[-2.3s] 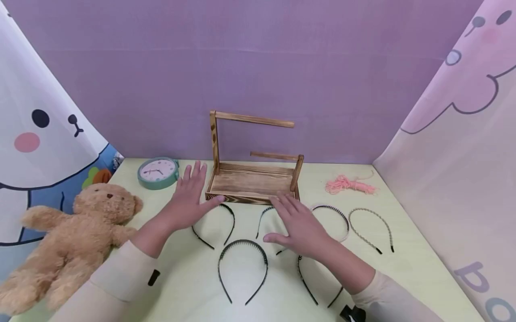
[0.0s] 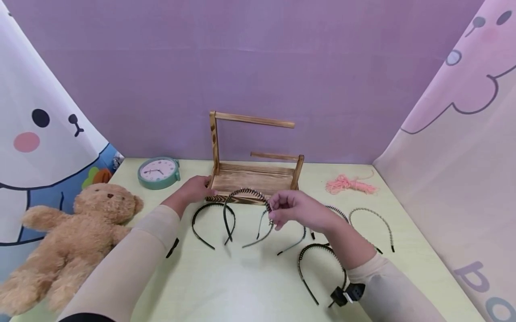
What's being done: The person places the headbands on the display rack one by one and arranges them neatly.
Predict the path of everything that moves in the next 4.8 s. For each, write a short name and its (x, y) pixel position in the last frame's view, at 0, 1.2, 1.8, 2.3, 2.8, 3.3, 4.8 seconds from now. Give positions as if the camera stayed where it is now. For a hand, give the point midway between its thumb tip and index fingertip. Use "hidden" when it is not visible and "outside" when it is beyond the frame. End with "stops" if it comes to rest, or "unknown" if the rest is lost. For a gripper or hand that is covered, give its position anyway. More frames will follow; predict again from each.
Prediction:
black toothed headband with gold trim: (248, 215) (263, 162) (287, 164) (291, 163) stops
blue beaded headband: (281, 233) (281, 233) (281, 233) (281, 233) (281, 233) (281, 233) (264, 232)
right hand: (268, 215) (268, 170) (291, 171) (296, 172) (299, 174) (296, 199) (274, 203)

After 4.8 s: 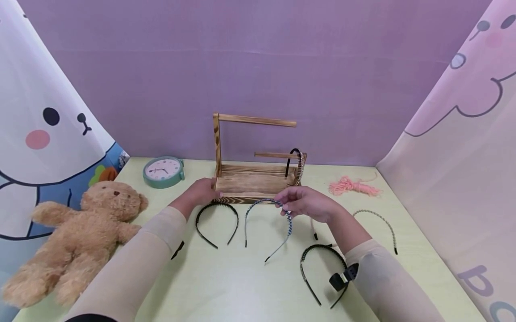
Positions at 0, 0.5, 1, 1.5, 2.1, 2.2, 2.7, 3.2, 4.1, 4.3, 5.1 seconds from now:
blue beaded headband: (269, 227) (260, 220) (257, 191) (261, 166) (279, 165) (282, 166) (287, 167) stops
right hand: (277, 203) (272, 212) (267, 198) (264, 176) (279, 170) (282, 170) (286, 171) (289, 165) (296, 168) (306, 173) (355, 213)

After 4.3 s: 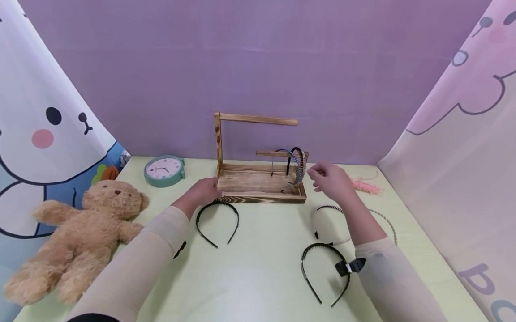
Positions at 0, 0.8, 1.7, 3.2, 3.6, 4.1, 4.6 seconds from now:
thin beige headband: (382, 225) (382, 225) (375, 227) (262, 167) (264, 162) (274, 168) (273, 170)
right hand: (307, 171) (355, 212) (365, 225) (272, 182) (268, 175) (274, 177) (276, 185)

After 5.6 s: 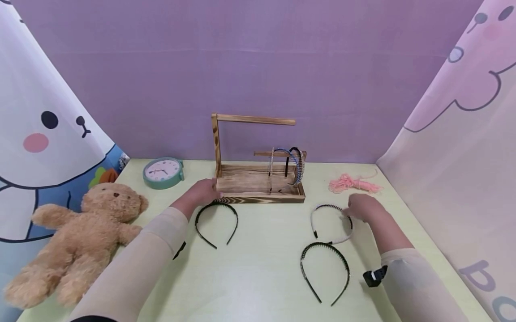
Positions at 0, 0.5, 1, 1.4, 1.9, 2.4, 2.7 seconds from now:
pink toothed headband: (331, 224) (329, 222) (328, 214) (320, 196) (312, 143) (307, 115) hidden
right hand: (344, 213) (341, 209) (338, 204) (330, 188) (325, 141) (317, 115) unknown

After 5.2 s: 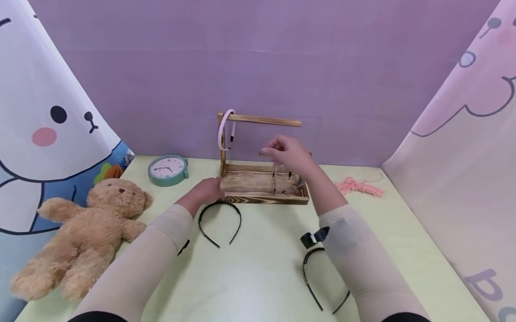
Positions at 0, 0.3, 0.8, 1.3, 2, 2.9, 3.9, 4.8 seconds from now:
black toothed headband with studs: (322, 280) (322, 280) (322, 280) (320, 278) (299, 248) (319, 152) (260, 125) (240, 131)
right hand: (263, 151) (291, 170) (326, 226) (329, 258) (309, 230) (334, 146) (264, 113) (243, 123)

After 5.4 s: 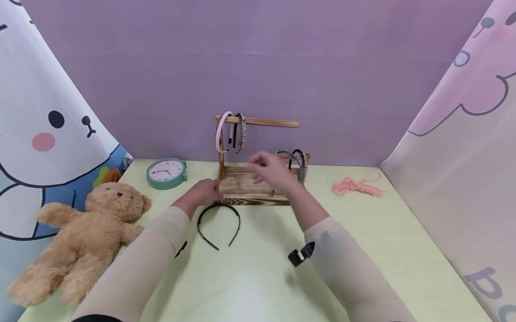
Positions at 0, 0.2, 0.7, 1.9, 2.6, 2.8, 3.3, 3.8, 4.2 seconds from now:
black headband with purple beads: (218, 225) (218, 225) (232, 230) (263, 186) (306, 127) (298, 126) (288, 127) (278, 131) (273, 132)
right hand: (243, 166) (222, 204) (231, 246) (274, 167) (310, 120) (302, 119) (294, 126) (287, 127) (287, 130)

